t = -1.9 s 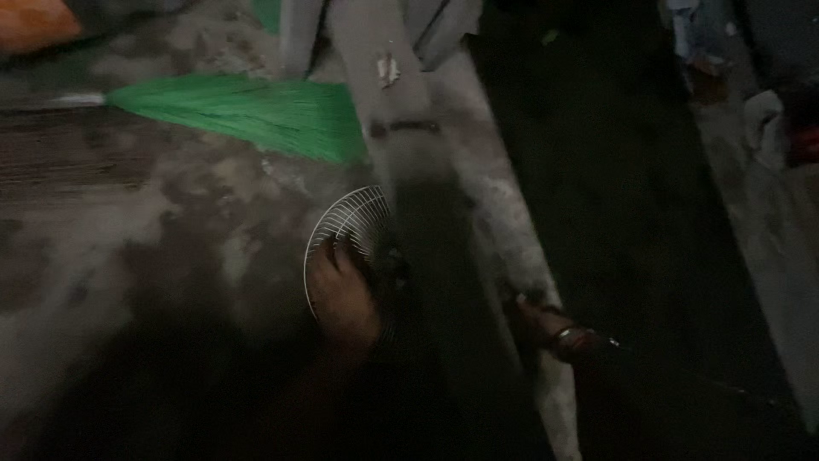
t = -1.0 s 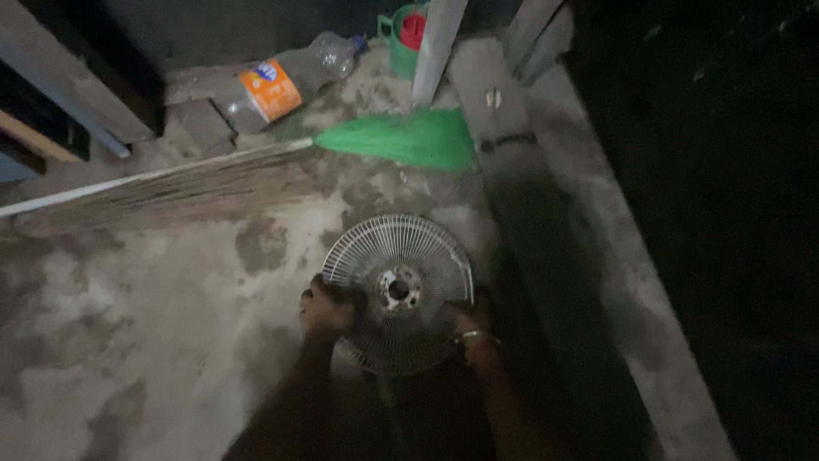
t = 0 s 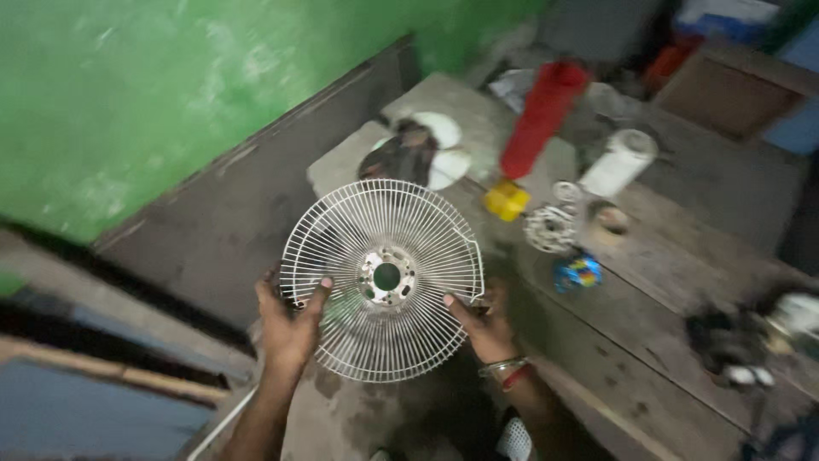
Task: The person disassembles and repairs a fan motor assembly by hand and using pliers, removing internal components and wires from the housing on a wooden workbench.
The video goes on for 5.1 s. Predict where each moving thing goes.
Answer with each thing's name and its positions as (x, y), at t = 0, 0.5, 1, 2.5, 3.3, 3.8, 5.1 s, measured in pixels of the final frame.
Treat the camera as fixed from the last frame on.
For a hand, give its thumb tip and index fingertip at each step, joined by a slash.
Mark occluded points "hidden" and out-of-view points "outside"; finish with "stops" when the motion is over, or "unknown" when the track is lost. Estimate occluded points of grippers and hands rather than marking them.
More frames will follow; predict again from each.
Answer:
white wire fan grille: (383, 278) (703, 378) outside outside stops
fan motor with white mounting arm: (742, 339) (742, 339) (742, 339) (742, 339) (702, 384) (698, 408) (691, 397)
left hand: (326, 283)/(284, 266) (609, 336)/(562, 270) outside/(802, 369) outside (716, 388)/(716, 358) (703, 376)/(702, 364) (692, 371)/(686, 362)
right hand: (450, 298)/(478, 278) (729, 426)/(762, 412) outside outside (710, 453)/(771, 452) (689, 434)/outside (723, 433)/(763, 447)

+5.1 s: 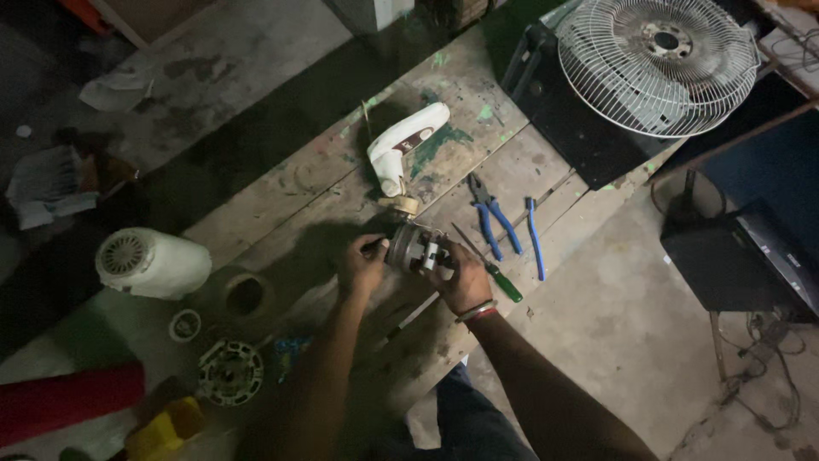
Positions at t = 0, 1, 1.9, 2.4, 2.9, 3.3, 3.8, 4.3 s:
fan motor with white mounting arm: (412, 241) (407, 222) (414, 235) (416, 238) (417, 237) (415, 246) (420, 242) (415, 255)
left hand: (387, 242)/(381, 238) (422, 238)/(391, 230) (436, 266)/(394, 228) (438, 271)/(394, 231) (431, 269)/(387, 225) (403, 266)/(386, 232) (395, 236)/(389, 235) (395, 228)/(381, 224)
right hand: (427, 272)/(443, 244) (434, 269)/(440, 252) (446, 299)/(453, 263) (451, 302)/(452, 269) (446, 302)/(451, 266) (441, 305)/(445, 272) (422, 296)/(442, 252) (384, 294)/(406, 254)

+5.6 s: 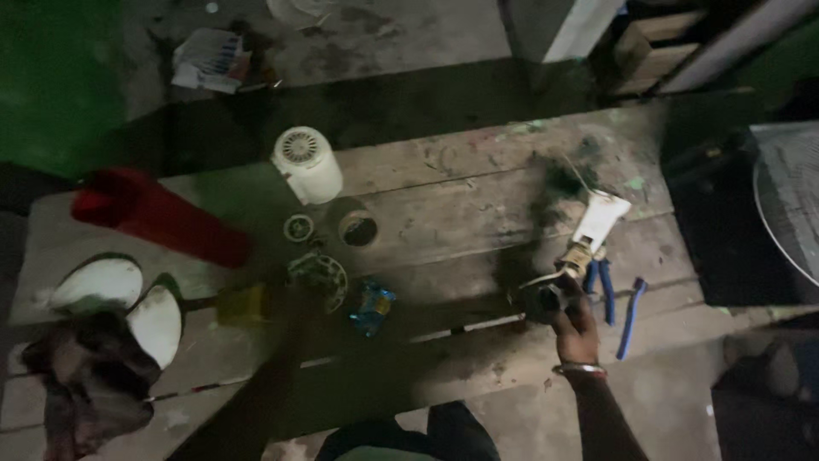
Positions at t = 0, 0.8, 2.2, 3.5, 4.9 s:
fan motor with white mounting arm: (558, 288) (579, 285) (582, 279) (589, 266) (583, 259)
round perforated motor cover plate: (319, 282) (521, 286) (621, 285) (597, 294) (612, 297)
left hand: (361, 310)/(340, 282) (523, 302)/(514, 244) (589, 266)/(603, 252) (565, 263)/(551, 256) (560, 270)/(553, 264)
right hand: (556, 313)/(567, 284) (587, 314)/(626, 299) (646, 302)/(643, 288) (607, 305)/(620, 289) (593, 308)/(613, 289)

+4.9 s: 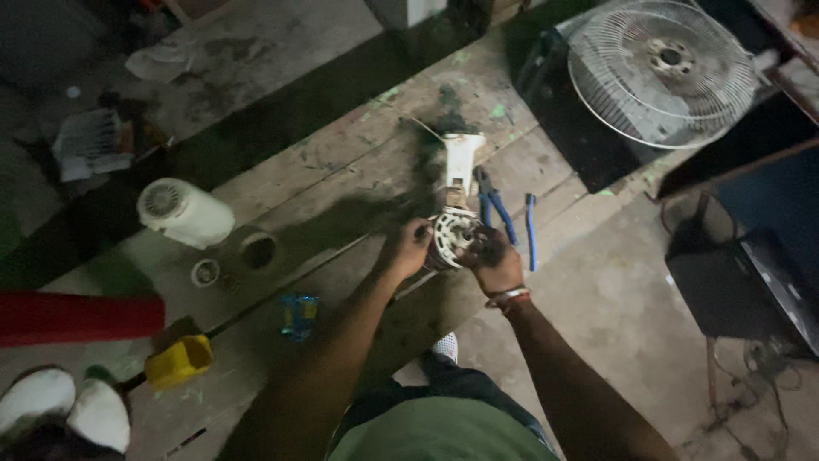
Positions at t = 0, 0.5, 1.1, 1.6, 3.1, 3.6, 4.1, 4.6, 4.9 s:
fan motor with white mounting arm: (450, 211) (451, 202) (424, 213) (432, 210) (441, 230) (467, 182) (457, 232) (455, 233) (453, 238)
round perforated motor cover plate: (458, 238) (428, 235) (310, 263) (303, 260) (315, 244) stops
white cylindrical motor housing: (186, 213) (186, 213) (186, 213) (186, 213) (362, 213) (440, 230) (408, 252) (361, 255) (356, 260)
left hand: (432, 229)/(428, 225) (433, 232)/(425, 218) (327, 265)/(311, 262) (319, 257)/(295, 250) (329, 234)/(321, 210) (389, 234)/(375, 215) (415, 299)/(396, 229) (380, 281)/(348, 231) (381, 280)/(348, 232)
right hand: (458, 254)/(476, 230) (458, 248)/(473, 225) (367, 268)/(366, 238) (387, 250)/(383, 237) (430, 240)/(433, 219) (466, 225)/(464, 220) (460, 223)/(454, 210) (485, 193)/(458, 182) (454, 209)/(435, 197)

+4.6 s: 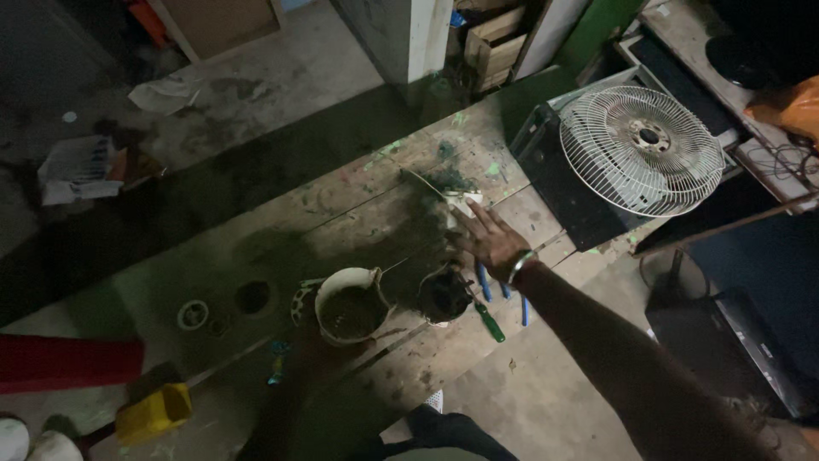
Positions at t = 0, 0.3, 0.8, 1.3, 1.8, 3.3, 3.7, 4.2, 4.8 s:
fan motor with white mounting arm: (447, 284) (443, 288) (437, 285) (472, 231) (482, 270) (459, 273) (461, 256) (457, 268) (446, 278)
white cylindrical motor housing: (351, 306) (345, 311) (338, 308) (401, 286) (442, 283) (447, 273) (445, 253) (444, 268) (436, 278)
left hand: (372, 335)/(339, 282) (371, 333)/(338, 282) (363, 331)/(327, 283) (412, 309)/(384, 257) (453, 308)/(434, 256) (455, 307)/(440, 241) (457, 295)/(424, 210) (452, 310)/(430, 243) (450, 315)/(427, 257)
right hand: (476, 246)/(450, 234) (444, 259)/(425, 247) (455, 263)/(436, 250) (499, 254)/(504, 226) (511, 283)/(526, 267) (493, 271)/(498, 261) (503, 269)/(509, 220) (508, 286)/(507, 240) (487, 291)/(489, 266)

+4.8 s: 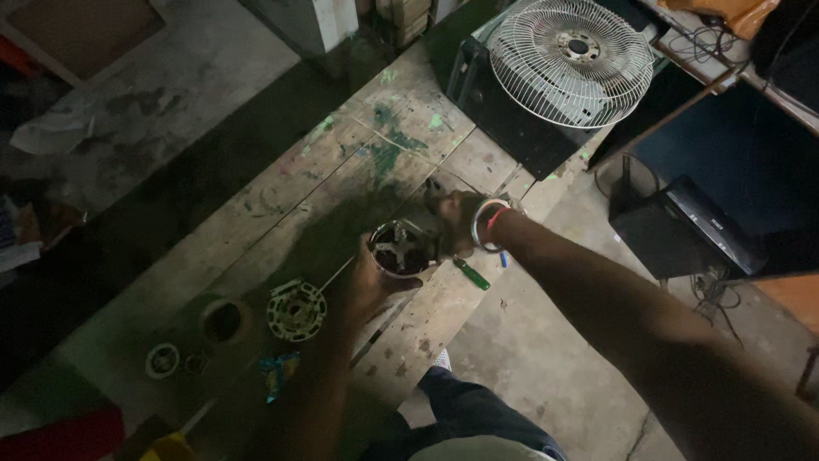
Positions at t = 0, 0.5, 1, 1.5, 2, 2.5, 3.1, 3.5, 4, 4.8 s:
fan motor with white mounting arm: (408, 247) (409, 254) (415, 256) (424, 267) (410, 254) (410, 257) (408, 252) stops
white cylindrical motor housing: (398, 250) (398, 255) (405, 257) (411, 279) (385, 266) (394, 271) (395, 264) stops
left hand: (421, 282)/(384, 231) (419, 288)/(376, 237) (425, 290)/(383, 232) (416, 261)/(406, 235) (408, 234)/(407, 226) (404, 234)/(400, 232) (401, 227)/(397, 225) (402, 227)/(394, 226) (397, 225)/(395, 225) (393, 229)/(390, 228)
right hand: (451, 248)/(447, 223) (439, 258)/(435, 229) (466, 261)/(466, 244) (468, 263)/(474, 247) (458, 246)/(445, 226) (461, 245)/(454, 233) (469, 244)/(478, 243) (458, 246)/(450, 234) (456, 241)/(469, 242) (449, 237)/(457, 235)

